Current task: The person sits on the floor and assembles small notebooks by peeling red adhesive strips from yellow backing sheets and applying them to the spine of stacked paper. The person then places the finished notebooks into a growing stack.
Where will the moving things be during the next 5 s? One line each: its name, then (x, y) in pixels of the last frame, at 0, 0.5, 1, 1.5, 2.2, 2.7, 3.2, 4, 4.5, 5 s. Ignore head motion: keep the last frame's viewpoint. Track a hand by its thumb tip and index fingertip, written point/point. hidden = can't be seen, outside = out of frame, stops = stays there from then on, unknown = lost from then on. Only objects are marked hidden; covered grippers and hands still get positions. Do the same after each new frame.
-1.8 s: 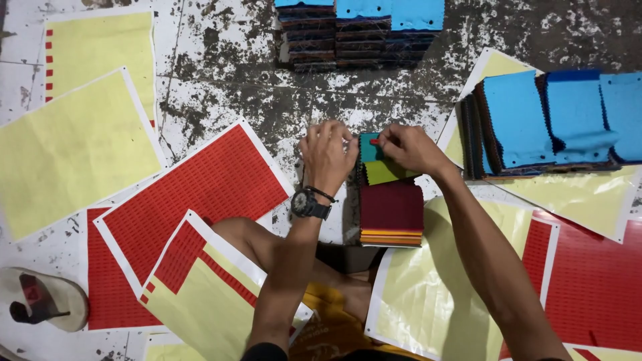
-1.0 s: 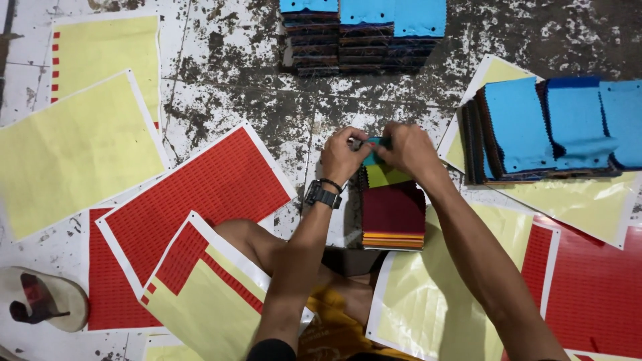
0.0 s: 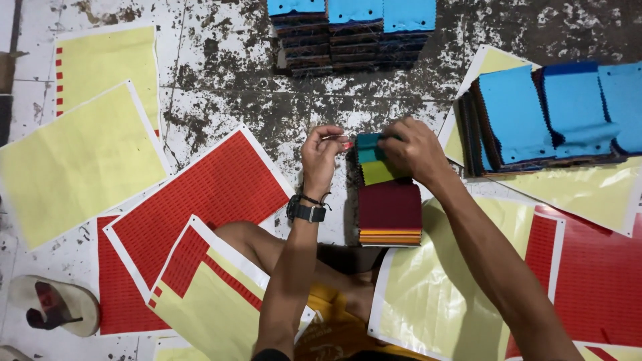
small red label: (347, 145) (366, 153) (366, 144) (366, 144) hidden hidden hidden hidden hidden hidden
left hand: (341, 143)/(339, 129) (358, 151)/(359, 133) (356, 153)/(355, 135) (363, 147)/(355, 135) (364, 124)/(382, 117) (351, 139)/(350, 133) (365, 148)/(356, 136) (365, 149)/(375, 149) (355, 153)/(365, 141) (363, 164)/(371, 157)
right hand: (381, 144)/(387, 148) (378, 158)/(375, 154) (373, 147)/(374, 148) (378, 146)/(374, 138) (366, 162)/(361, 157) (377, 150)/(374, 152) (377, 149)/(377, 135) (396, 172)/(395, 163) (393, 149)/(383, 138) (391, 179)/(390, 181)

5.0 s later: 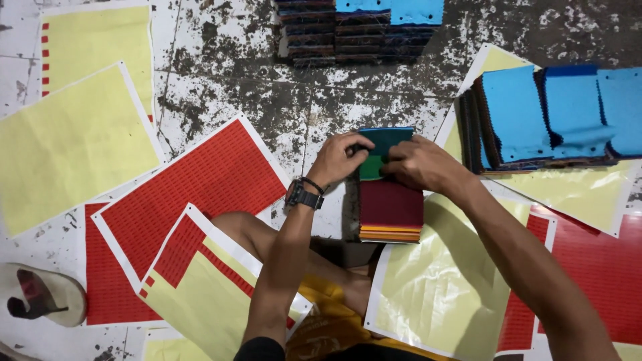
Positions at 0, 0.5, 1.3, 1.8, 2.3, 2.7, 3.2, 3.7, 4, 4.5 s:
partly peeled yellow sheet of red labels: (216, 290) (216, 290) (216, 290) (219, 294) (222, 276) (239, 298) (235, 305) stops
left hand: (365, 156)/(372, 149) (372, 161)/(377, 152) (198, 276)/(203, 264) (224, 305)/(207, 285) (262, 281)/(242, 258) (266, 286)/(247, 266) (244, 302)/(225, 280) (229, 258)/(223, 248) (224, 250)/(218, 244) (221, 257)/(215, 246)
right hand: (392, 171)/(390, 174) (409, 180)/(395, 185) (303, 274)/(299, 261) (249, 283)/(245, 261) (271, 247)/(268, 228) (272, 258)/(274, 240) (234, 244)/(244, 229) (236, 240)/(238, 235) (240, 257)/(226, 243) (239, 233)/(240, 232)

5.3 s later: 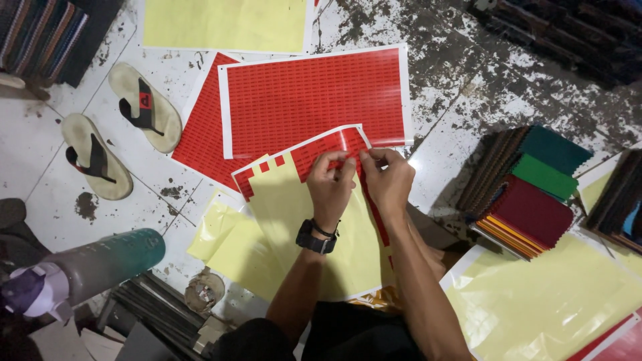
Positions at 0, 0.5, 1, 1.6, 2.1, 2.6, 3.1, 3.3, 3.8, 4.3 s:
left hand: (351, 160)/(348, 153) (361, 160)/(344, 140) (342, 159)/(325, 144) (344, 158)/(327, 139) (355, 158)/(329, 133) (345, 157)/(322, 136) (352, 162)/(319, 136) (351, 161)/(319, 137) (351, 161)/(321, 138) (352, 161)/(325, 141)
right hand: (362, 154)/(369, 154) (387, 155)/(367, 152) (359, 151)/(364, 148) (349, 152)/(365, 146) (364, 165)/(357, 159) (359, 147)/(365, 146) (356, 142)/(365, 141) (359, 145)/(362, 143) (348, 143)/(358, 143) (348, 144)/(362, 143)

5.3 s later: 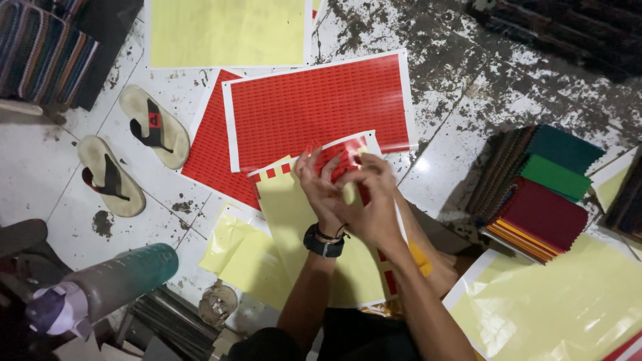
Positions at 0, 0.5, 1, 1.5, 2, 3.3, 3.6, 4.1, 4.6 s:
small red label: hidden hidden hidden hidden hidden hidden (399, 136) outside (621, 167)
left hand: (301, 168)/(304, 152) (305, 167)/(307, 152) (302, 163)/(309, 152) (300, 164)/(302, 153) (303, 165)/(306, 153) (297, 159)/(302, 146) (355, 139)/(356, 127) (633, 172)/(637, 188) (632, 164)/(628, 158)
right hand: (329, 198)/(341, 181) (353, 149)/(362, 146) (357, 170)/(360, 168) (327, 207)/(337, 192) (329, 211)/(343, 191) (359, 177)/(365, 175) (384, 207)/(399, 202) (630, 205)/outside (629, 180)/(623, 176)

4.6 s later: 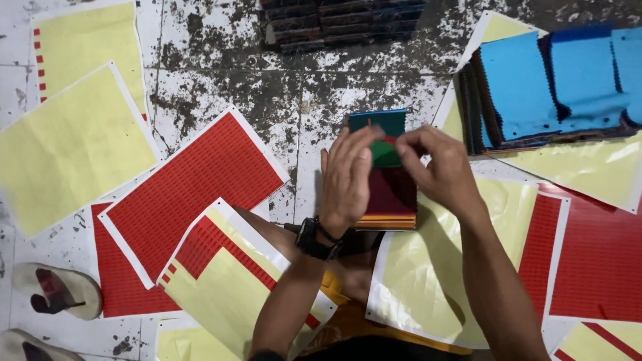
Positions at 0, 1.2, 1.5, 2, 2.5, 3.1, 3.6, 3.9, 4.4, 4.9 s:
small red label: hidden hidden hidden (347, 134) (359, 139) (357, 125) (357, 124) hidden hidden hidden
small red label: hidden hidden hidden hidden hidden hidden hidden (327, 114) (349, 134) (359, 124)
left hand: (366, 149)/(383, 133) (342, 137)/(354, 131) (329, 139)/(336, 116) (337, 146)/(343, 122) (345, 151)/(357, 124) (352, 126)/(346, 114) (349, 127)/(343, 109) (329, 131)/(326, 109) (337, 140)/(339, 114) (336, 137)/(344, 120)
right hand: (398, 147)/(396, 144) (374, 126)/(367, 106) (374, 123)/(374, 119) (371, 154)/(373, 150) (368, 140)/(366, 138) (364, 129)/(364, 131) (375, 127)/(375, 120) (374, 121)/(385, 126) (366, 142)/(361, 136) (364, 126)/(365, 128)

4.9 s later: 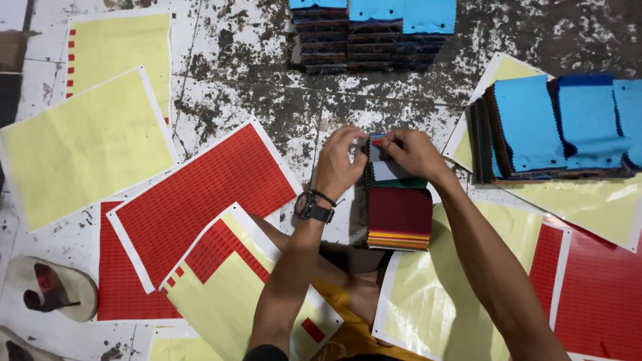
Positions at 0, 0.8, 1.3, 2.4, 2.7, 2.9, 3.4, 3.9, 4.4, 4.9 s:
small red label: hidden hidden hidden hidden hidden hidden (350, 169) (359, 164) (385, 155) (378, 143)
left hand: (357, 152)/(366, 137) (358, 154)/(370, 139) (360, 154)/(360, 120) (353, 155)/(366, 145) (360, 156)/(371, 148) (362, 153)/(369, 149) (350, 150)/(358, 136) (367, 141)/(370, 131) (368, 125)/(369, 119) (366, 144)/(367, 130)
right hand: (383, 144)/(383, 147) (393, 146)/(393, 139) (389, 162)/(385, 156) (381, 147)/(380, 149) (379, 159)/(381, 154) (392, 150)/(390, 133) (397, 140)/(404, 147) (405, 185)/(404, 178) (390, 155)/(385, 157) (380, 146)/(381, 148)

